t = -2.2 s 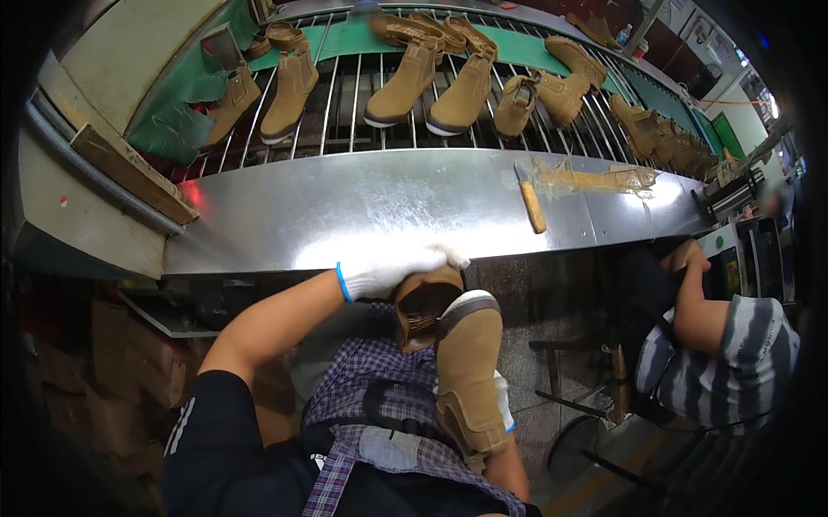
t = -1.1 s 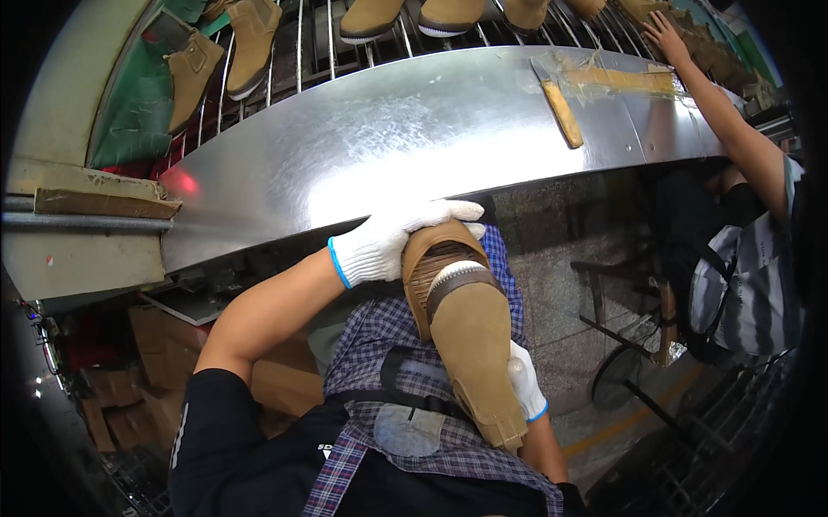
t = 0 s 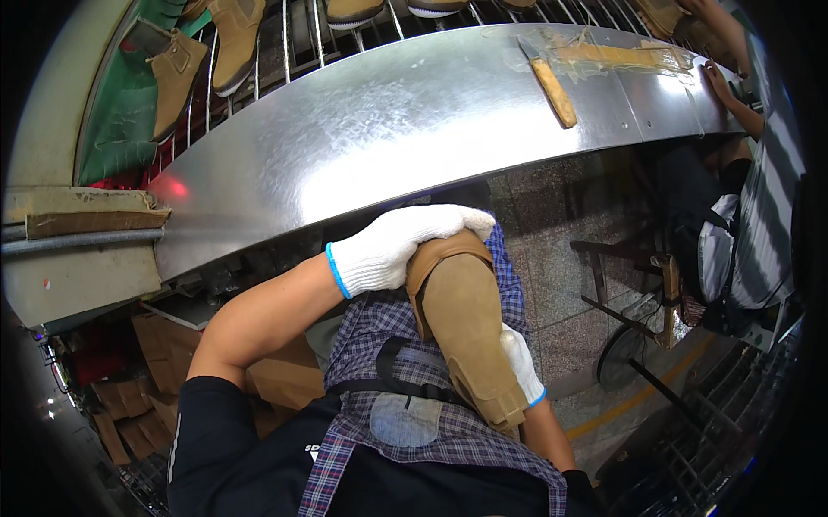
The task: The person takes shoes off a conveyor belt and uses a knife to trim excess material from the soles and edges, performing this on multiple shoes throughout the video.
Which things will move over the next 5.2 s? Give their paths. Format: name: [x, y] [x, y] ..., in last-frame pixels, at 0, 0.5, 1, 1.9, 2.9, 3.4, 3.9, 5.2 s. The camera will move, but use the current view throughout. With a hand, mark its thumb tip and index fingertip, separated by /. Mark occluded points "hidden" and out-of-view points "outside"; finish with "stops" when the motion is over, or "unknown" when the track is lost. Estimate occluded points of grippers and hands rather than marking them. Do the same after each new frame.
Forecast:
tan suede boot upper: [471, 339] [472, 328] [383, 244] [378, 264] [358, 275] [350, 279] [350, 282] [320, 274]
brown rubber sole: [417, 282] [426, 286] [329, 227] [331, 251] [320, 254] [307, 264] [303, 263] [304, 180]
wooden-handled knife: [549, 84] [549, 84] [549, 84] [413, 184] [366, 238] [371, 249] [381, 218] [367, 263]
left hand: [461, 217]/[485, 224] [458, 208]/[494, 222] [339, 93]/[392, 103] [355, 129]/[382, 139] [335, 139]/[369, 149] [322, 149]/[351, 158] [330, 146]/[360, 158] [292, 193]/[310, 162]
right hand: [502, 330]/[469, 319] [501, 330]/[473, 317] [417, 236]/[391, 243] [405, 205]/[424, 185] [333, 221]/[338, 232] [345, 249]/[354, 259] [329, 213]/[351, 239] [345, 224]/[333, 253]

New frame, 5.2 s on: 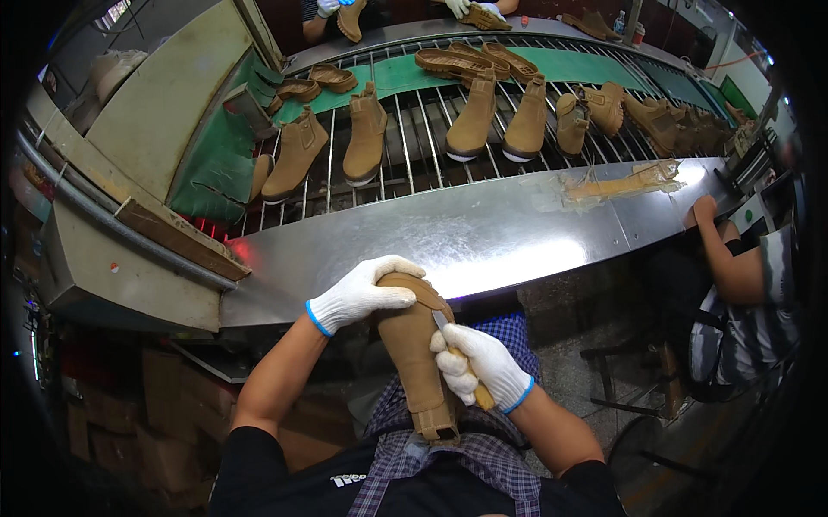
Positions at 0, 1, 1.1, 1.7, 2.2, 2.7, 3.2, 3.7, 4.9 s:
tan suede boot upper: [417, 362] [419, 361] [419, 360] [416, 360] [405, 362] [407, 360] [412, 349] [414, 348] [330, 255]
brown rubber sole: [417, 290] [433, 301] [433, 301] [438, 316] [415, 295] [412, 291] [419, 288] [432, 308] [388, 214]
wooden-handled knife: [459, 357] [493, 266] [503, 243] [495, 218] stops
left hand: [411, 298]/[418, 276] [405, 279]/[414, 270] [401, 275]/[412, 271] [407, 272]/[418, 278] [410, 296]/[416, 273] [413, 302]/[417, 273] [393, 270]/[398, 261] [368, 269]/[376, 257] [331, 286]/[319, 238]
right hand: [450, 327]/[436, 347] [472, 281]/[487, 249] [494, 255]/[510, 234] [438, 344]/[451, 302] [439, 326]/[433, 294] [441, 328]/[435, 292] [426, 306]/[429, 282] [386, 285]/[397, 271] [398, 205]/[381, 164]

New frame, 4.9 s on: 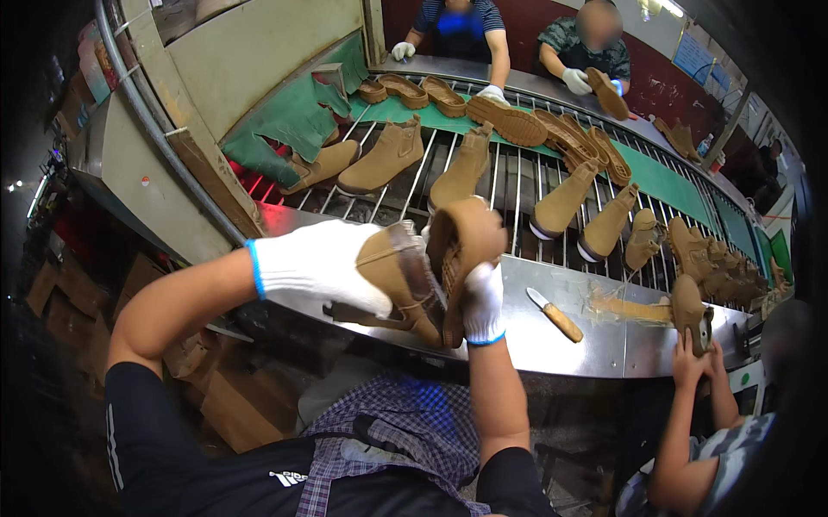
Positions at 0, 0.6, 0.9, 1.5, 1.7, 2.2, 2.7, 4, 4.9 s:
tan suede boot upper: [395, 282] [424, 310] [438, 319] [491, 320] [524, 329] [507, 349] [456, 378] [432, 414] [451, 400]
brown rubber sole: [463, 265] [475, 300] [504, 312] [521, 316] [543, 328] [541, 345] [503, 355] [471, 410] [486, 401]
left hand: [385, 315]/[387, 258] [411, 352]/[410, 279] [413, 356]/[413, 292] [460, 334]/[452, 313] [478, 342]/[474, 328] [470, 348]/[471, 318] [435, 417]/[455, 353] [402, 475]/[431, 470] [424, 460]/[459, 441]
right hand: [481, 265]/[473, 211] [489, 379]/[493, 230] [567, 320]/[552, 274] [538, 332]/[525, 298] [542, 329]/[549, 314] [521, 363]/[556, 289] [511, 393]/[550, 336] [456, 460]/[473, 439] [487, 463]/[507, 431]

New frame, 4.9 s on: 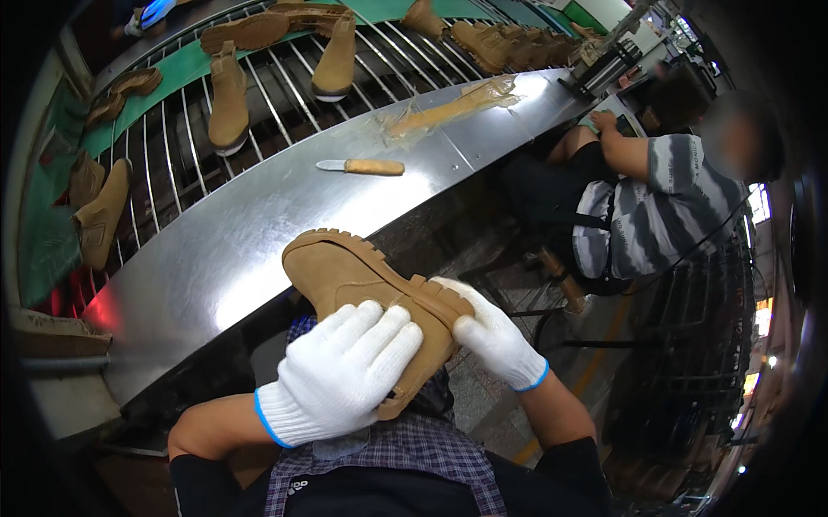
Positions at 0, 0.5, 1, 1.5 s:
tan suede boot upper: [367, 302] [345, 333] [333, 340] [331, 343]
brown rubber sole: [395, 277] [372, 303] [362, 307] [359, 315]
left hand: [404, 369]/[412, 330] [381, 405]/[390, 386] [360, 421]/[371, 401] [354, 430]/[363, 407]
right hand: [450, 323]/[436, 284] [412, 366]/[419, 333] [362, 345]/[358, 306] [333, 281]/[376, 298]

